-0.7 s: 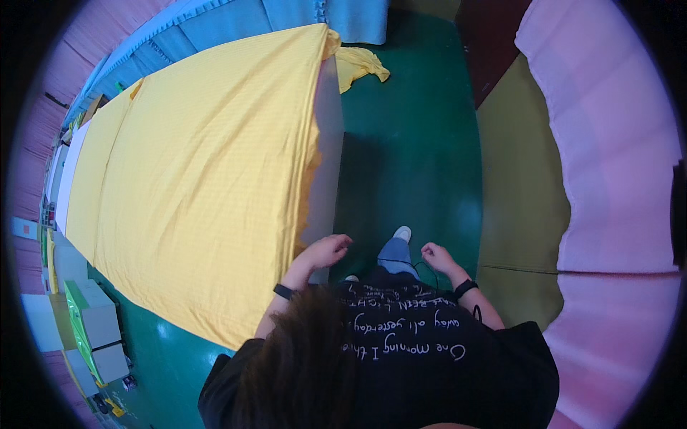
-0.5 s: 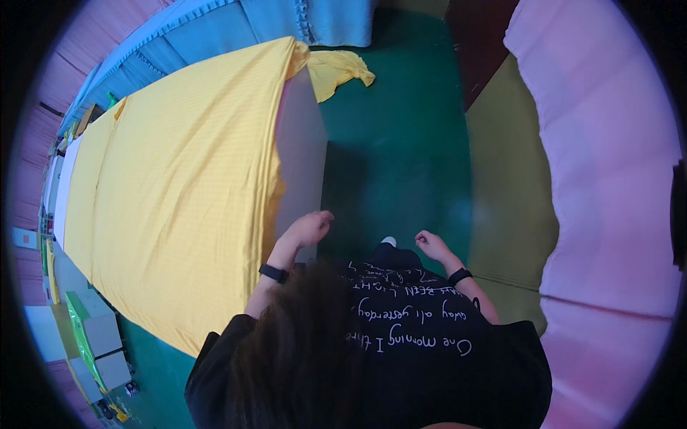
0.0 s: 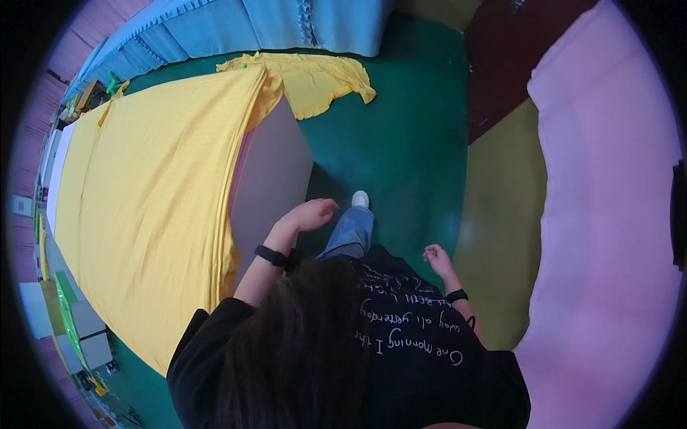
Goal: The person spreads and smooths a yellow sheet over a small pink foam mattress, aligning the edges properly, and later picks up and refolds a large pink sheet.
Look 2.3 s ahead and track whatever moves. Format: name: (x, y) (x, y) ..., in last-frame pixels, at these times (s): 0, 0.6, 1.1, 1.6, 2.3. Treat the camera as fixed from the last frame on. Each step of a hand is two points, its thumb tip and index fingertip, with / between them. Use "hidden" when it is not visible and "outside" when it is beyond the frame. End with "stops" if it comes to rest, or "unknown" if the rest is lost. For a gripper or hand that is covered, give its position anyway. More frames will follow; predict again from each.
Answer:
yellow ruffled sheet: (307, 82) (307, 82) (307, 82) (307, 82) (308, 61)
left hand: (329, 213)/(336, 207) (360, 87)/(364, 85) (345, 55)/(346, 55) (337, 62)/(338, 63) (328, 72)/(327, 72)
right hand: (426, 252)/(424, 249) (439, 123)/(437, 123) (414, 67)/(413, 69) (385, 76)/(384, 78) (366, 89)/(368, 90)

